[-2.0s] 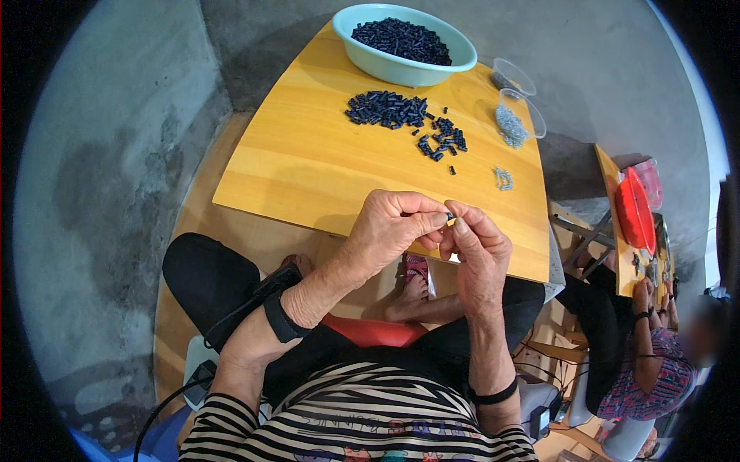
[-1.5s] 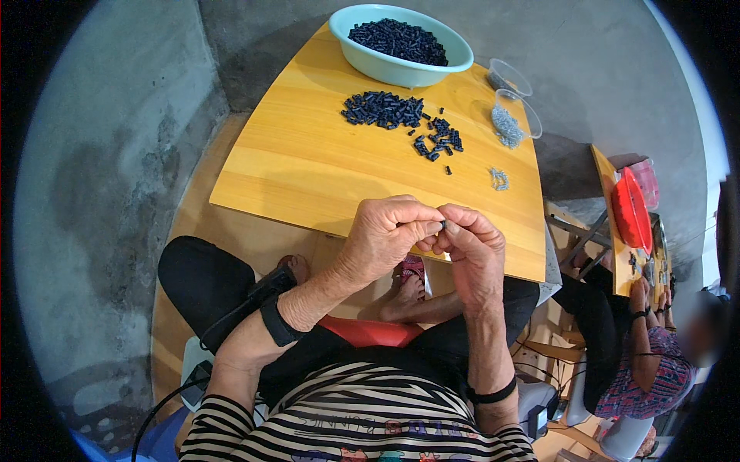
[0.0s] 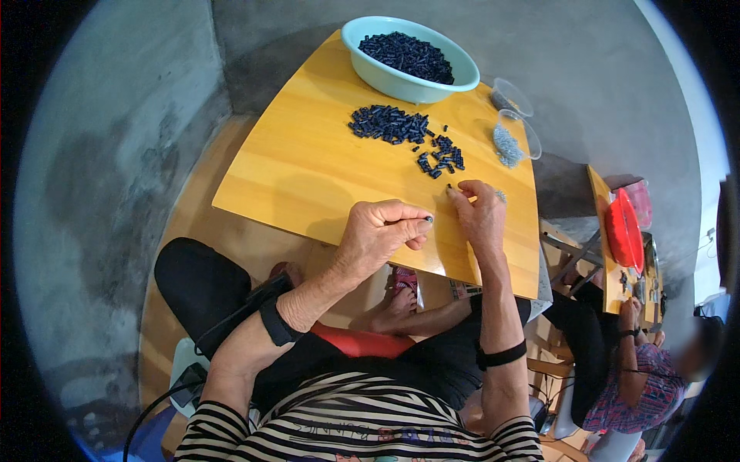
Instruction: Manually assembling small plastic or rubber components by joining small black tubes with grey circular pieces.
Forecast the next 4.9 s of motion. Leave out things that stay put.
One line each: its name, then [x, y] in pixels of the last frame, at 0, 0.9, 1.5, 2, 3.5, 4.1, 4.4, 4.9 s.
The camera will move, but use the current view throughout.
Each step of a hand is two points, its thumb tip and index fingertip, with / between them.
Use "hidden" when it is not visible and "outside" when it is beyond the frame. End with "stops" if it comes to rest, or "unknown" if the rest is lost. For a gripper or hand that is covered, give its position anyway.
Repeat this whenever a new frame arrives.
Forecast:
small black tube: [428, 218] [436, 232] [431, 234] [432, 221] [442, 231] stops
short black tube cap: [450, 187] [444, 228] [440, 224] [437, 220] [449, 224] [447, 229] stops
left hand: [426, 223]/[427, 220] [431, 238]/[434, 232] [430, 239]/[433, 235] [426, 225]/[430, 224] [434, 229]/[441, 228] [438, 238]/[441, 232] [436, 238]/[441, 235] [446, 240]/[445, 239]
right hand: [458, 190]/[466, 186] [449, 230]/[445, 221] [454, 240]/[441, 228] [441, 228]/[437, 212] [459, 214]/[443, 203] [453, 216]/[444, 204] [451, 218]/[443, 207] [451, 222]/[446, 211]

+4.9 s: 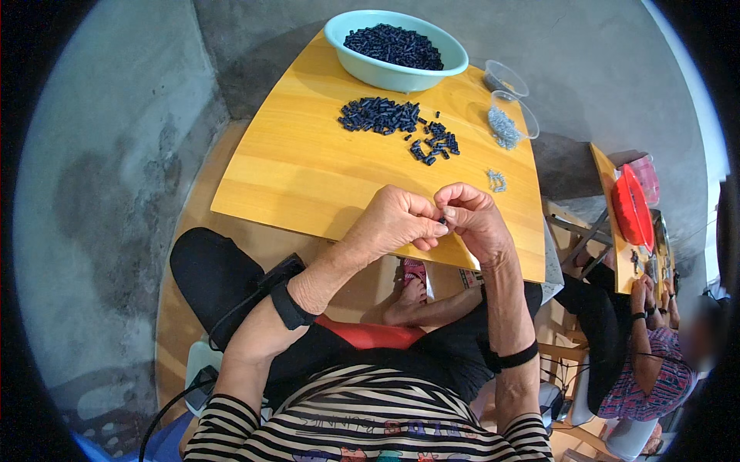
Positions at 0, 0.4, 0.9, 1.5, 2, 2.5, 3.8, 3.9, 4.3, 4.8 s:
small black tube: [442, 221] hidden hidden hidden [431, 214] [432, 215] hidden hidden [425, 214] hidden
left hand: [443, 227]/[443, 226] [445, 220]/[444, 213] [436, 222]/[434, 214] [432, 219]/[426, 211] [427, 221]/[424, 213] [428, 223]/[428, 216] [422, 216]/[421, 205] [422, 216]/[419, 203] [421, 216]/[417, 212] [432, 216]/[429, 208]
right hand: [447, 209]/[441, 197] [446, 207]/[441, 195] [436, 207]/[432, 201] [429, 206]/[427, 201] [446, 185]/[436, 189] [430, 134]/[408, 145] [406, 148]/[386, 164] [399, 151]/[384, 166] [406, 201]/[409, 178] [555, 230]/[557, 216]

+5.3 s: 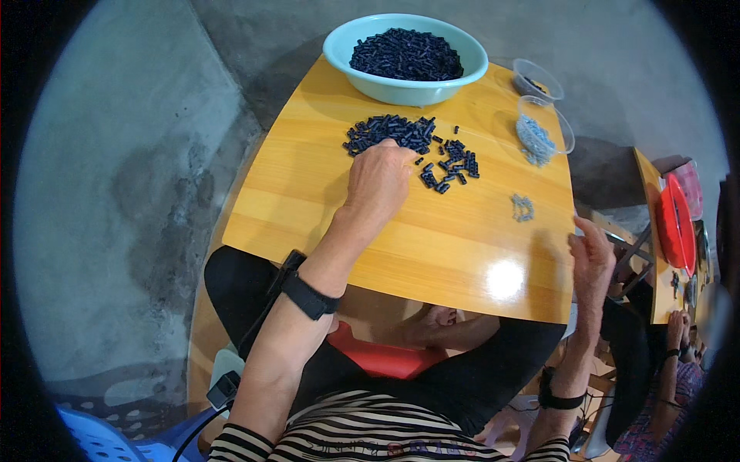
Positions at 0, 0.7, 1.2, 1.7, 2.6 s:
small grey circular piece: hidden hidden hidden [527, 219] [451, 240]
left hand: [409, 168]/[411, 158] [431, 166]/[426, 161] [414, 159]/[413, 152] [392, 226]/[394, 219] [399, 236]/[405, 227]
right hand: [574, 242]/[578, 222] [459, 233]/[458, 224] [461, 237]/[460, 228] [536, 224]/[539, 220] [455, 236]/[447, 235]

